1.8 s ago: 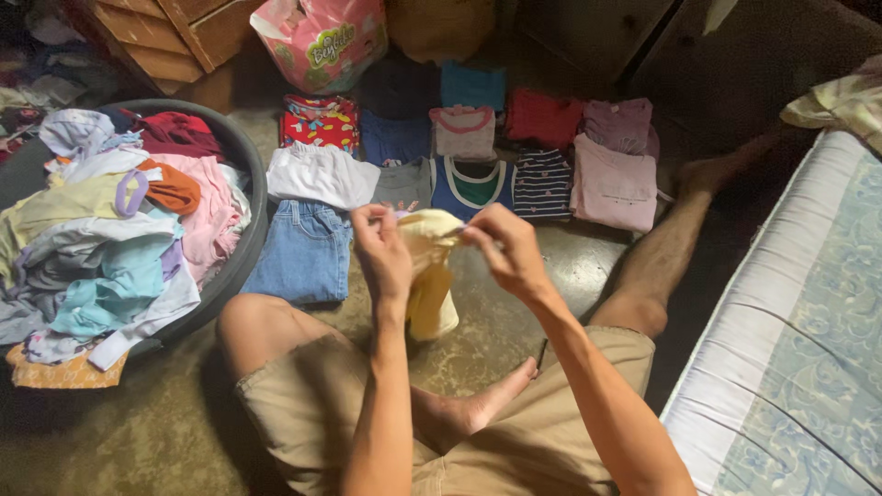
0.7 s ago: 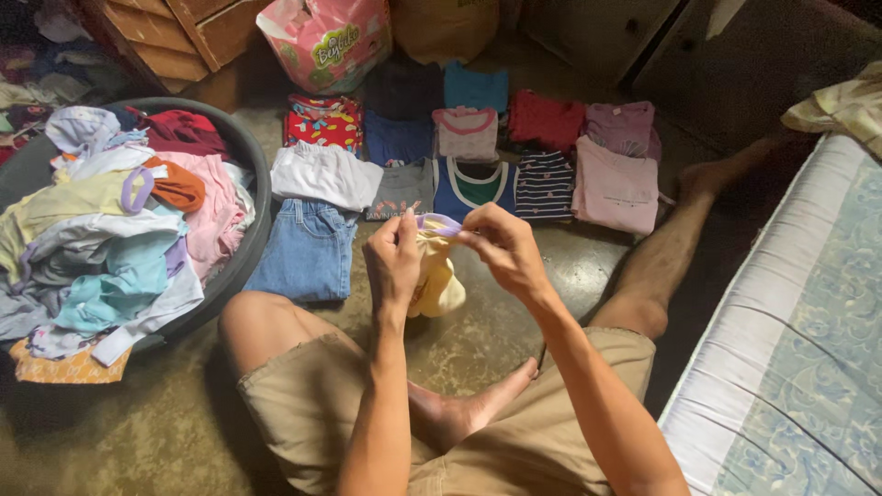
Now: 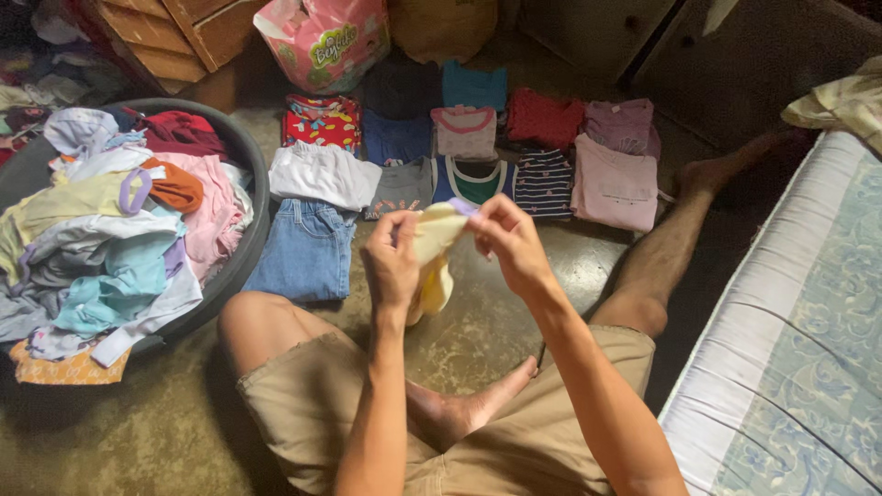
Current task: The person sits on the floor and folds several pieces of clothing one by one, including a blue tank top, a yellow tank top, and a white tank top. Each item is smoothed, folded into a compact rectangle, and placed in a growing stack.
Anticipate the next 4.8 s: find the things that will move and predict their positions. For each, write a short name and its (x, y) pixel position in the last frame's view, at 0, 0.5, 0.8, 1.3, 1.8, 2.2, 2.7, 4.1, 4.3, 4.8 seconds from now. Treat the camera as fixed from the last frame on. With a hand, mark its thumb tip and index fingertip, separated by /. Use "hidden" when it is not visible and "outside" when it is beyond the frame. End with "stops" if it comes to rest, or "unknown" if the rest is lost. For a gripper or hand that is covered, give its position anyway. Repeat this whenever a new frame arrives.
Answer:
yellow child's shirt with purple trim: (434, 251) (440, 260) (437, 256) (455, 252) (461, 239) (473, 248) (452, 238) (494, 224) (470, 232) (474, 211)
left hand: (413, 214)/(415, 214) (427, 199)/(425, 202) (447, 210)/(430, 182) (442, 217)/(439, 200) (463, 241)/(439, 194) (464, 243)/(450, 220) (417, 228)/(417, 228) (467, 225)/(462, 210) (427, 223)/(425, 206) (389, 198)/(382, 186)
right hand: (469, 219)/(474, 224) (479, 202)/(485, 203) (489, 195)/(490, 200) (485, 215)/(479, 214) (501, 196)/(494, 200) (496, 210)/(490, 212) (516, 192)/(507, 196) (508, 153)/(502, 153) (536, 149)/(531, 143) (593, 141)/(586, 143)

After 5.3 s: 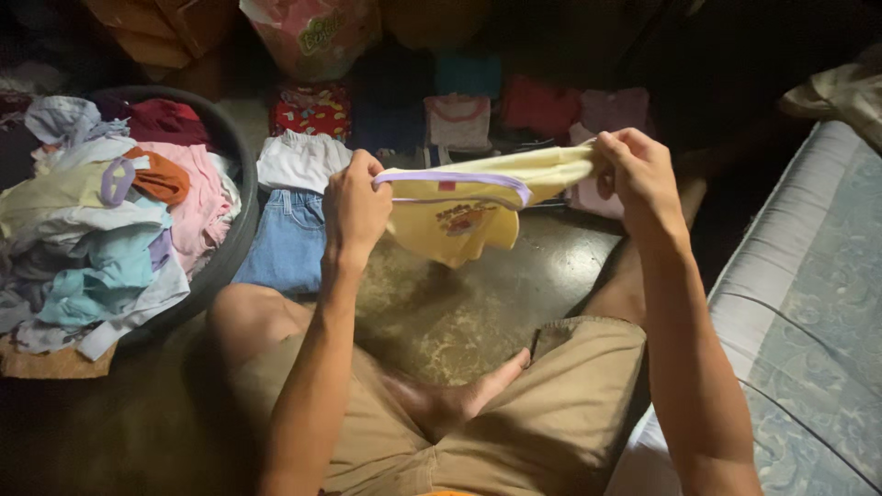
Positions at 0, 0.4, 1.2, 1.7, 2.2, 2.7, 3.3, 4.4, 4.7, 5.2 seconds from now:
yellow child's shirt with purple trim: (466, 200) (431, 260) (458, 243) (465, 267) (471, 249) (420, 235) (376, 245) (507, 247) (540, 233) (544, 229)
left hand: (384, 174)/(381, 170) (455, 185)/(445, 174) (433, 214)/(434, 218) (434, 219)/(431, 214) (457, 207)/(464, 198) (417, 151)/(404, 175) (326, 145)/(319, 172) (387, 261)/(420, 245) (424, 281)/(456, 268) (447, 269)/(450, 248)
right hand: (605, 132)/(597, 147) (440, 232)/(439, 207) (502, 206)/(471, 202) (502, 187)/(477, 191) (486, 172)/(483, 171) (440, 277)/(445, 260) (417, 254)/(412, 259) (594, 160)/(589, 152) (618, 137)/(612, 130) (638, 139)/(635, 130)

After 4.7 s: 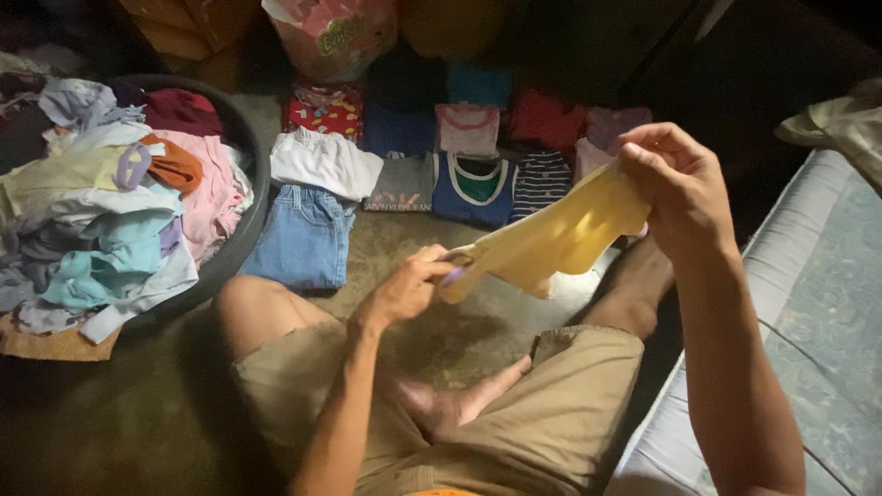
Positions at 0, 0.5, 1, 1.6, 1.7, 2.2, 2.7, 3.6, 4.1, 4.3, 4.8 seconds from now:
yellow child's shirt with purple trim: (551, 237) (557, 232) (547, 238) (494, 230) (500, 210) (532, 124) (459, 254) (458, 260) (453, 269) (451, 266) (452, 253)
left hand: (433, 279)/(465, 268) (461, 266)/(463, 246) (437, 245)/(442, 230) (404, 194)/(407, 172) (397, 188)/(400, 159) (361, 195)/(376, 189) (338, 189)/(350, 175) (361, 200)/(360, 195) (413, 290)/(395, 270) (417, 349)/(402, 327) (380, 254)/(383, 245)
right hand: (633, 148)/(628, 141) (652, 151)/(650, 142) (642, 169)/(637, 163) (594, 210)/(595, 197) (607, 201)/(615, 196) (592, 224)/(590, 213) (592, 231)/(601, 221) (581, 258)/(576, 256) (509, 302)/(529, 306) (486, 342)/(505, 339) (521, 283)/(525, 287)

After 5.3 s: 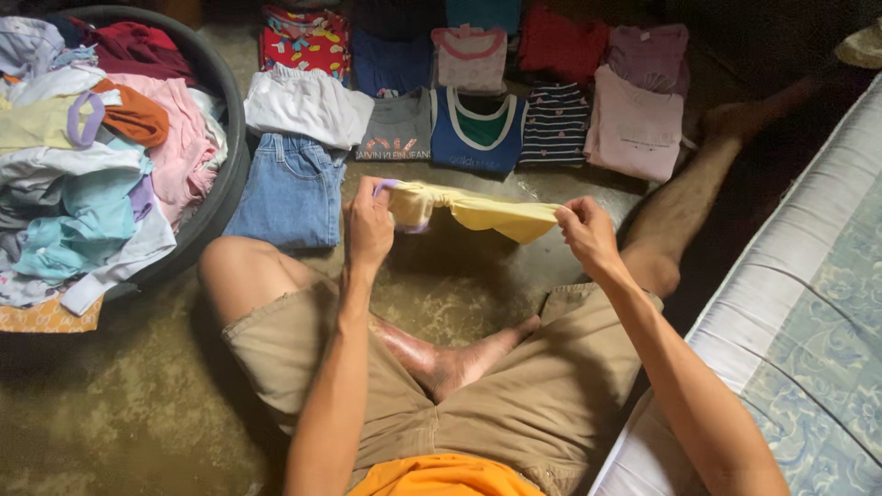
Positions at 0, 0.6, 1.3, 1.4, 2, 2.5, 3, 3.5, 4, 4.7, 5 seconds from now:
yellow child's shirt with purple trim: (469, 211) (467, 221) (438, 269) (451, 261) (464, 264) (443, 269) (483, 246) (464, 257) (421, 232) (464, 213) (518, 222)
left hand: (385, 189)/(387, 187) (381, 191)/(390, 174) (389, 214)/(375, 197) (431, 249)/(413, 227) (439, 267)/(425, 268) (385, 267)/(381, 260) (468, 257)/(442, 215) (461, 219)/(435, 219) (407, 170)/(391, 171) (343, 189)/(337, 202) (385, 193)/(381, 199)
right hand: (562, 211)/(565, 214) (593, 244)/(596, 244) (471, 255)/(460, 249) (473, 260)/(462, 253) (510, 232)/(507, 241) (539, 204)/(524, 215) (527, 205)/(513, 209) (513, 172)/(505, 177) (472, 225)/(456, 258) (615, 150)/(621, 138) (677, 113)/(662, 103)

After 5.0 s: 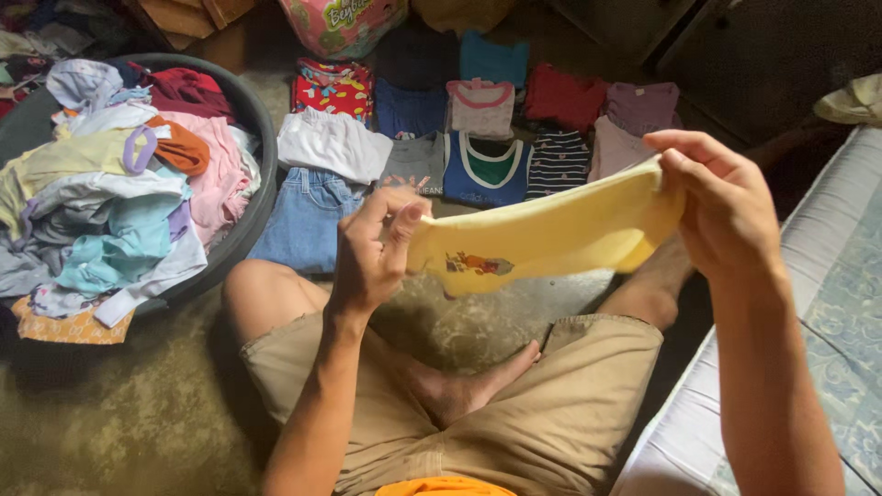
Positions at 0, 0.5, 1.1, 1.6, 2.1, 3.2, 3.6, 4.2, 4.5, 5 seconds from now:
yellow child's shirt with purple trim: (531, 237) (556, 217) (511, 254) (502, 200) (479, 271) (481, 263) (480, 267) (484, 264) (480, 261) (480, 274)
left hand: (420, 204)/(414, 210) (439, 216)/(433, 202) (407, 224)/(404, 204) (380, 208)/(387, 197) (403, 307)/(411, 305) (419, 266)/(406, 243) (435, 281)/(427, 273) (435, 204)/(445, 200) (424, 214)/(432, 210) (408, 275)/(419, 263)
right hand: (667, 152)/(655, 144) (716, 170)/(718, 133) (649, 217)/(643, 205) (624, 212)/(619, 207) (548, 320)/(536, 316) (547, 294)/(561, 286) (518, 303)/(520, 298) (555, 241)/(554, 233) (558, 251)/(552, 238) (562, 287)/(560, 273)

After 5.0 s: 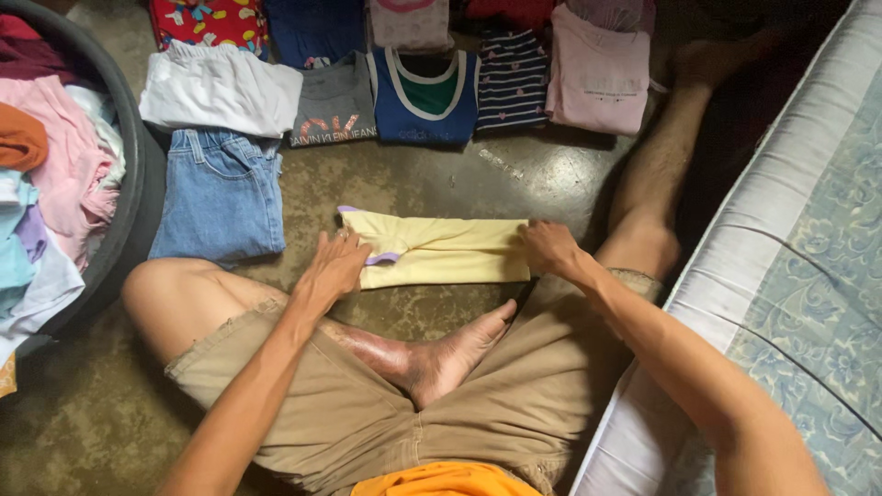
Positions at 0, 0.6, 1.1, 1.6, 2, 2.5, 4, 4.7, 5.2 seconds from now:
yellow child's shirt with purple trim: (438, 249) (429, 231) (416, 231) (419, 230) (397, 232) (397, 231) (362, 226) (367, 241) (366, 242)
left hand: (354, 268)/(365, 251) (378, 230)/(359, 204) (475, 257)/(469, 221) (414, 239)/(399, 208) (364, 236)/(346, 211) (358, 234)/(318, 231) (344, 213)/(340, 207) (335, 215)/(333, 211) (342, 224)/(327, 219)
right hand: (530, 248)/(527, 232) (493, 222)/(523, 216) (494, 217)/(511, 209) (492, 210)/(506, 194) (440, 234)/(443, 206) (450, 228)/(469, 216) (348, 277)/(351, 243) (343, 289)/(332, 272) (347, 285)/(339, 254)

